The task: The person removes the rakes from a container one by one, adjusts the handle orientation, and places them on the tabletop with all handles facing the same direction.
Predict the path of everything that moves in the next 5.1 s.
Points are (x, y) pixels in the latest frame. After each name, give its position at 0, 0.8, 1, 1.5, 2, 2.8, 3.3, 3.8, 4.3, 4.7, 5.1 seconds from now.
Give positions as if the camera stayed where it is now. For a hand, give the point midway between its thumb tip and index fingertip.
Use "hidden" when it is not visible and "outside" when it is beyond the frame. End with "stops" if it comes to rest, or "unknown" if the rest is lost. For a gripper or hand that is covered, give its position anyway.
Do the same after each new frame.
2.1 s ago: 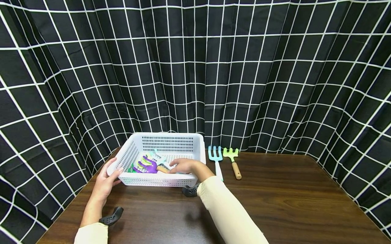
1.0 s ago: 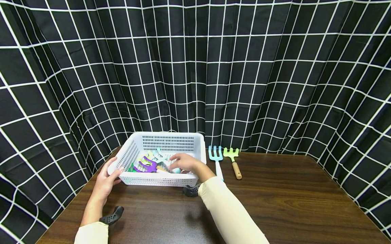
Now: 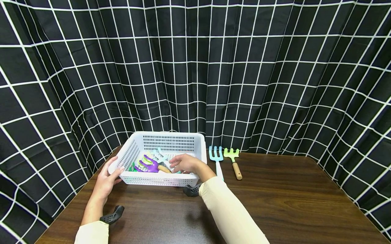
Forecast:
light blue plastic rake: (167, 163) (169, 156) (171, 154) (173, 152) (178, 146) (189, 145) (200, 147) (214, 149) (225, 148) (237, 151) (246, 155)
right hand: (175, 168) (177, 155) (180, 152) (185, 148) (190, 141) (206, 143) (219, 147) (234, 152) (247, 152) (257, 153) (264, 155)

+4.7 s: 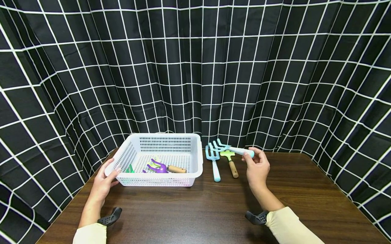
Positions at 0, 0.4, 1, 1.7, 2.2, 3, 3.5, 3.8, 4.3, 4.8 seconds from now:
light blue plastic rake: (232, 149) (241, 153) (248, 157) (253, 158) (251, 160) (248, 162) stops
right hand: (251, 151) (258, 153) (266, 154) (270, 160) (267, 167) (259, 173) (259, 174) (260, 174) (255, 165) (241, 160)

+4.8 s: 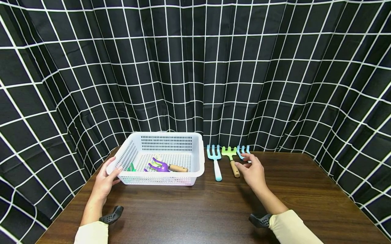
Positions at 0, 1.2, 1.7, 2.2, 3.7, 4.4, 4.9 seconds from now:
right hand: (243, 160) (212, 155) (197, 153) (182, 154) (174, 169) (174, 170) (178, 168)

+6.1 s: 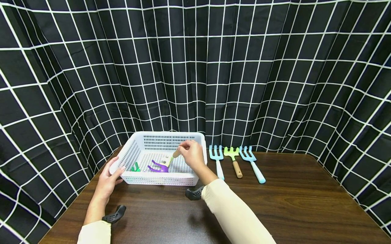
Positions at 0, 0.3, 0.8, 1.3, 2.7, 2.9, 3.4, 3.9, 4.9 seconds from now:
lime green rake with wooden handle: (172, 157) (174, 151) (177, 146) (190, 149) (224, 149) (231, 150) (250, 152) (262, 156) (270, 162)
right hand: (183, 147) (185, 144) (192, 141) (211, 146) (250, 152) (256, 154) (273, 155) (284, 159) (287, 170)

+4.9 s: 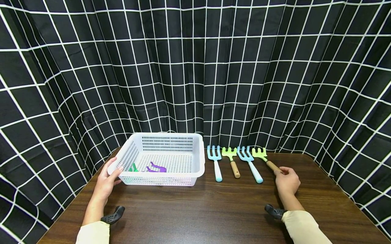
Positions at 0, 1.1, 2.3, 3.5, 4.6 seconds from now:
right hand: (284, 170) (282, 174) (253, 154) (212, 149) (183, 152)

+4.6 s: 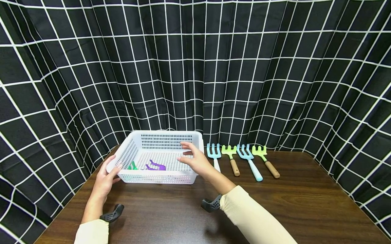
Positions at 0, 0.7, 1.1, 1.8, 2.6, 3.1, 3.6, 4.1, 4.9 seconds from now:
purple rake with white handle: (165, 169) (165, 169) (165, 169) (165, 169) (166, 155) (173, 145) (188, 140) (203, 144) (228, 150)
right hand: (182, 151) (173, 161) (172, 167) (172, 169) (174, 157) (181, 149) (196, 146) (210, 151) (236, 158)

